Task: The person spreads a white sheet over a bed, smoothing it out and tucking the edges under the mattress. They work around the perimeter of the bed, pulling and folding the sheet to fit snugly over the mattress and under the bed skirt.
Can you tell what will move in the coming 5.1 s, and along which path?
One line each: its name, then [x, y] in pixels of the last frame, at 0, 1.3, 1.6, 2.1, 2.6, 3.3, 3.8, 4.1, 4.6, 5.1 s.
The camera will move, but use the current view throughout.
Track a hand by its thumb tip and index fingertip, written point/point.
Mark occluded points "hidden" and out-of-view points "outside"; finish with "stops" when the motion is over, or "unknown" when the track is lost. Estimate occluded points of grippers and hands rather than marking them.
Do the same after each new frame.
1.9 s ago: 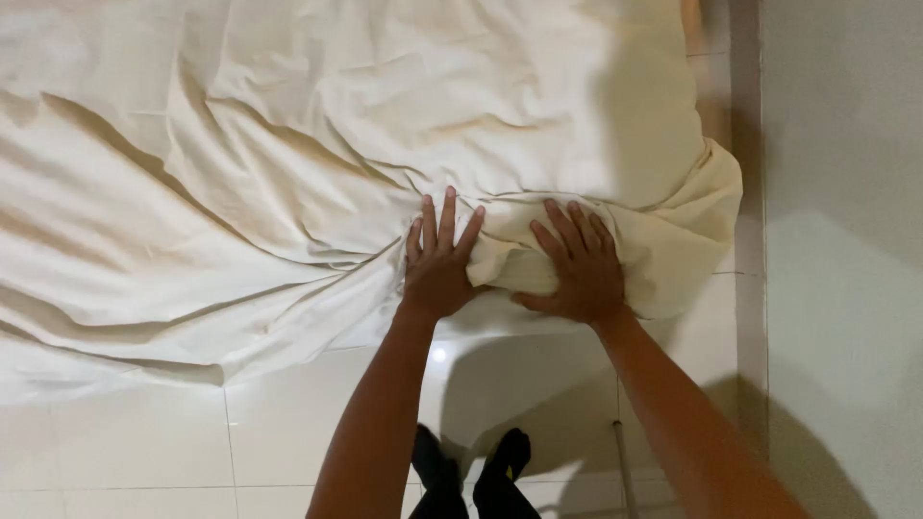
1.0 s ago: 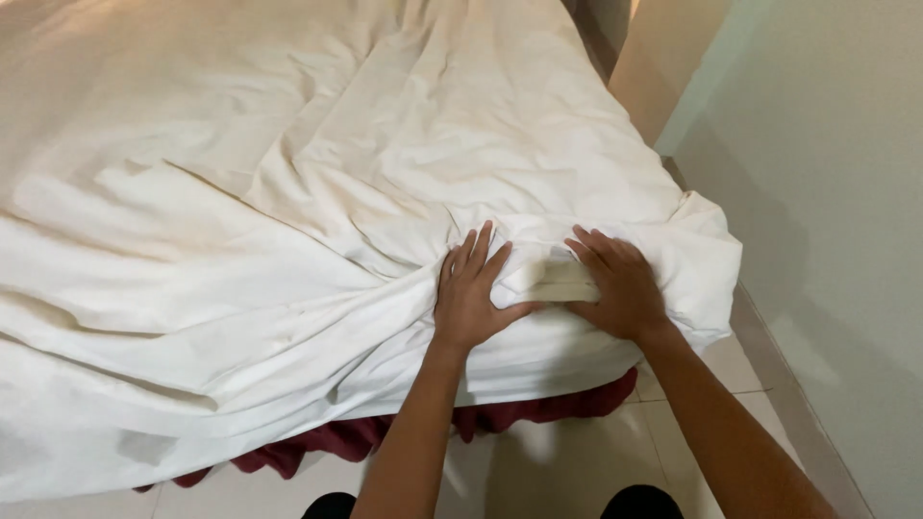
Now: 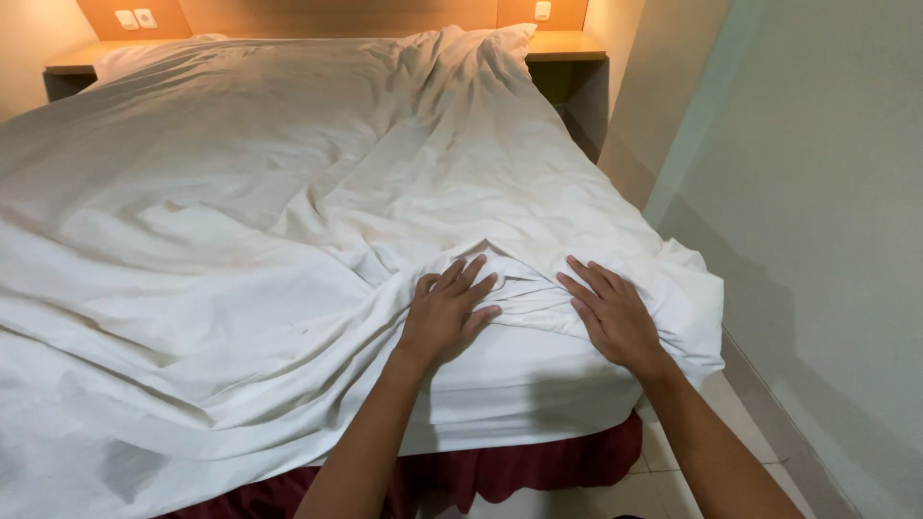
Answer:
white sheet (duvet cover): [332, 231] [343, 213] [341, 220] [336, 224] [332, 233] [310, 235] [311, 235] [310, 229] [291, 212] [286, 207]
off-white inner duvet: [531, 307] [550, 297] [546, 332] [556, 334] [538, 334] [459, 331] [464, 356] [445, 359] [488, 345] [400, 338]
left hand: [496, 313]/[493, 279] [517, 313]/[523, 291] [518, 363]/[525, 351] [547, 370]/[551, 357] [457, 344]/[472, 310] [399, 340]/[416, 289] [349, 341]/[365, 291] [303, 349]/[323, 306] [313, 279]/[297, 256] [290, 286]/[292, 268]
right hand: [574, 302]/[558, 277] [573, 302]/[572, 270] [558, 358]/[569, 280] [580, 351]/[572, 290] [618, 368]/[579, 309] [476, 357]/[463, 298] [517, 396]/[480, 347] [475, 424]/[469, 360] [377, 319]/[389, 262] [396, 308]/[397, 270]

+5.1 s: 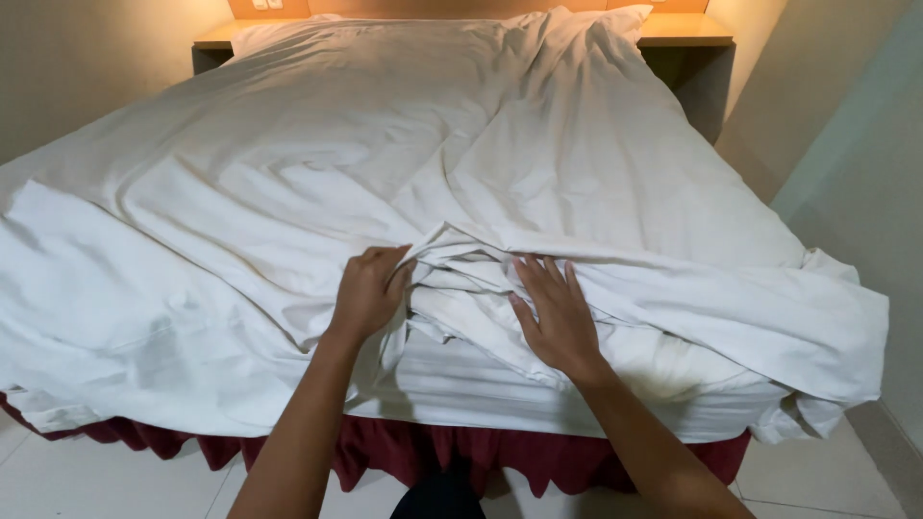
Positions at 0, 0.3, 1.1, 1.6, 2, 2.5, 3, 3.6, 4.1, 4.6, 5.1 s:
white sheet (duvet cover): [418, 187] [416, 169] [411, 182] [403, 196] [406, 196] [412, 212] [412, 212] [394, 213] [371, 222] [391, 208] [393, 206]
off-white inner duvet: [512, 332] [509, 323] [499, 330] [494, 376] [515, 385] [549, 400] [563, 465] [563, 470] [499, 457] [485, 428] [418, 412]
left hand: [410, 267]/[413, 248] [404, 184]/[404, 163] [430, 321]/[445, 289] [423, 411]/[434, 379] [482, 400]/[497, 349] [514, 403]/[530, 366] [529, 481]/[523, 425] [333, 356]/[333, 328] [361, 361]/[334, 324] [370, 347]/[362, 320] [378, 354]/[375, 334]
right hand: [512, 300]/[514, 261] [558, 296]/[536, 257] [504, 331]/[510, 285] [511, 340]/[515, 289] [512, 350]/[510, 301] [587, 421]/[551, 348] [575, 461]/[560, 382] [445, 388]/[431, 319] [452, 389]/[435, 325] [486, 391]/[466, 350] [387, 348]/[362, 326]

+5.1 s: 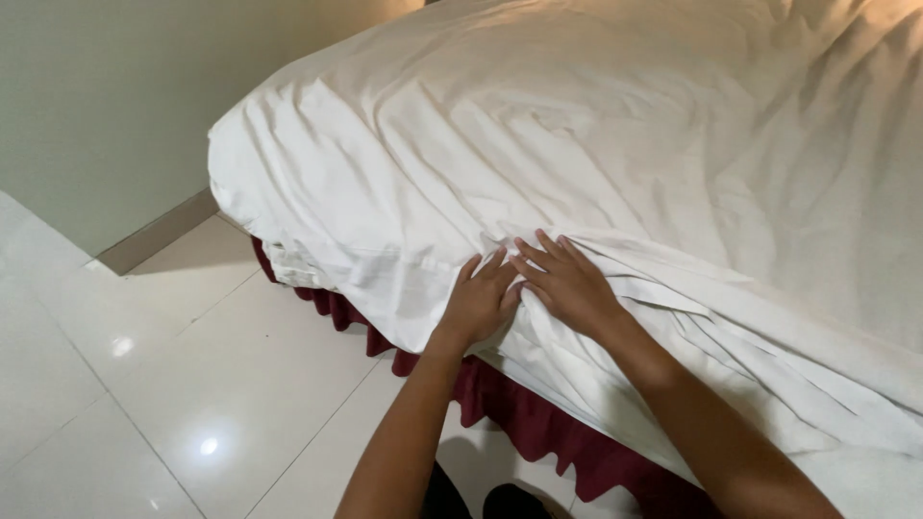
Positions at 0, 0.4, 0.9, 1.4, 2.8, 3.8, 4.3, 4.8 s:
white sheet (duvet cover): [591, 151] [563, 121] [539, 118] [518, 134] [502, 139] [600, 149] stops
off-white inner duvet: [591, 368] [591, 368] [528, 326] [500, 326] [479, 338] [565, 357] [584, 370] [617, 367]
left hand: [515, 287]/[518, 269] [434, 277]/[422, 227] [401, 263]/[398, 231] [432, 328]/[434, 293] [462, 354]/[450, 303] [479, 315]/[464, 271] [590, 439]/[575, 341] [537, 404]/[581, 374]
right hand: [527, 285]/[513, 256] [552, 188]/[541, 173] [468, 274]/[466, 220] [467, 272]/[468, 228] [465, 250]/[474, 214] [635, 417]/[595, 361] [625, 422]/[602, 356] [714, 444]/[694, 375]

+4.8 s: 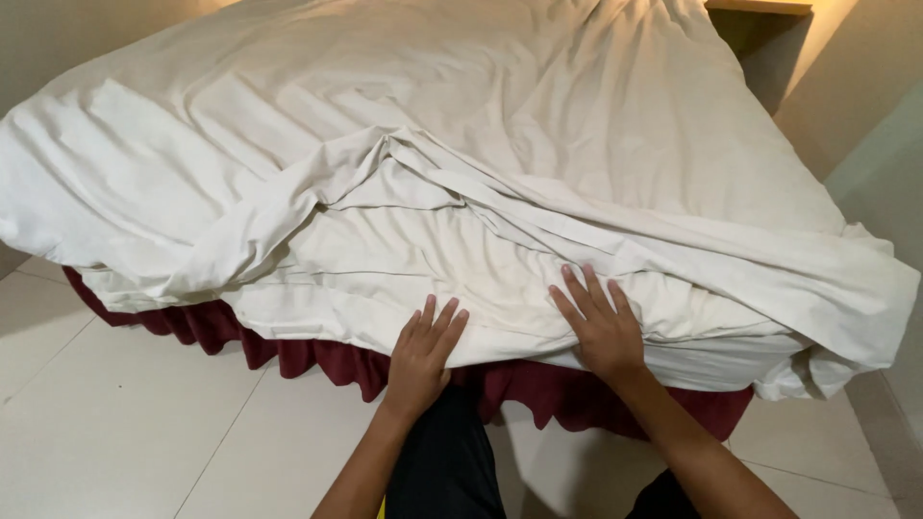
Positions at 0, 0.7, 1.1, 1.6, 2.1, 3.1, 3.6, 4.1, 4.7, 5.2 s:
off-white inner duvet: [483, 288] [472, 292] [454, 293] [459, 297] [449, 285] [463, 285] [462, 285] [474, 283] [485, 287] [493, 301]
left hand: [437, 356]/[464, 314] [467, 382]/[478, 348] [462, 402]/[471, 370] [458, 399]/[472, 371] [465, 370]/[474, 340] [540, 362]/[576, 329] [576, 331]/[618, 296] [636, 384]/[676, 353] [636, 403]/[682, 364] [742, 401]/[784, 362]
right hand: [580, 338]/[551, 287] [555, 352]/[560, 302] [509, 333]/[506, 298] [611, 347]/[589, 317] [543, 331]/[558, 281] [676, 306]/[688, 273] [699, 329]/[689, 293] [716, 373]/[728, 330] [789, 387]/[785, 346] [805, 397]/[794, 365]

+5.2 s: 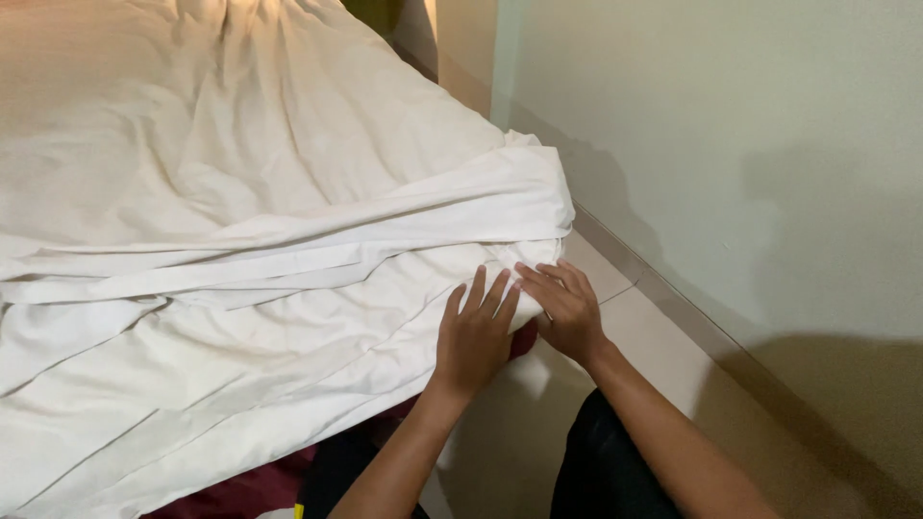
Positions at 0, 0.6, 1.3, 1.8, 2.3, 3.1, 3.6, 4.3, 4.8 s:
white sheet (duvet cover): [202, 151] [263, 134] [292, 130] [308, 127] [312, 125] [294, 122] [297, 124] [295, 125] [307, 123]
off-white inner duvet: [245, 389] [292, 351] [346, 304] [374, 288] [352, 299] [337, 309] [355, 296] [354, 301] [339, 314]
left hand: [506, 329]/[512, 283] [531, 261]/[529, 219] [521, 195]/[517, 175] [524, 195]/[514, 181] [535, 212]/[514, 183] [521, 199]/[513, 185] [514, 189]/[511, 178] [513, 201]/[515, 190] [545, 226]/[539, 195]
right hand: [542, 297]/[521, 280] [556, 282]/[552, 257] [565, 277]/[558, 242] [587, 242]/[589, 218] [577, 289]/[555, 258] [559, 278]/[559, 240] [615, 265]/[593, 233] [558, 255]/[562, 228] [551, 252]/[561, 220]

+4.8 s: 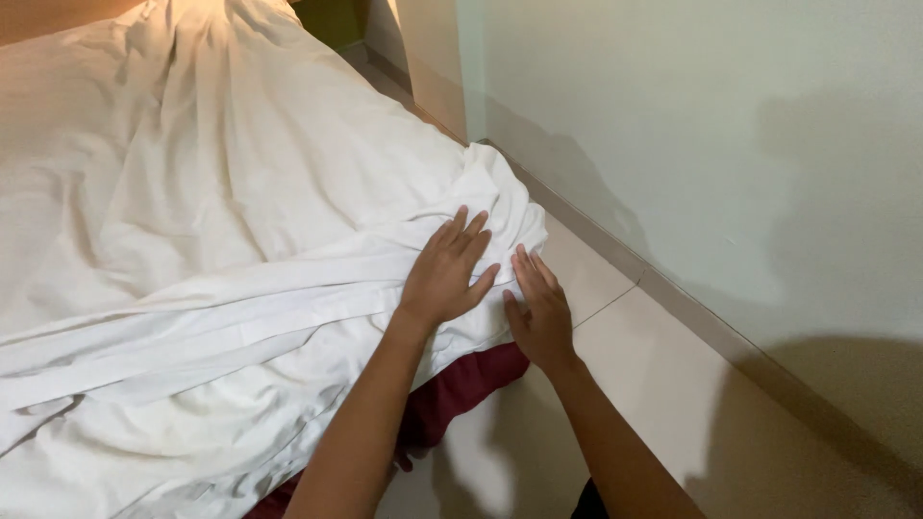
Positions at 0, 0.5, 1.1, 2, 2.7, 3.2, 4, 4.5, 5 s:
white sheet (duvet cover): [209, 187] [189, 198] [190, 202] [202, 187] [205, 195] [200, 204] [190, 210] [195, 215] [137, 252]
off-white inner duvet: [231, 425] [196, 445] stops
left hand: [495, 268]/[486, 233] [488, 261]/[471, 233] [513, 306]/[496, 255] [478, 302]/[501, 279] [485, 300]/[488, 257] [507, 354]/[521, 324] [436, 326]/[466, 294] [437, 337]/[467, 309] [398, 411]/[397, 325]
right hand: [508, 293]/[514, 257] [508, 286]/[519, 246] [535, 301]/[517, 270] [530, 270]/[533, 225] [547, 308]/[545, 267] [524, 331]/[526, 272] [511, 280]/[500, 254] [533, 313]/[525, 289] [466, 387]/[448, 315]

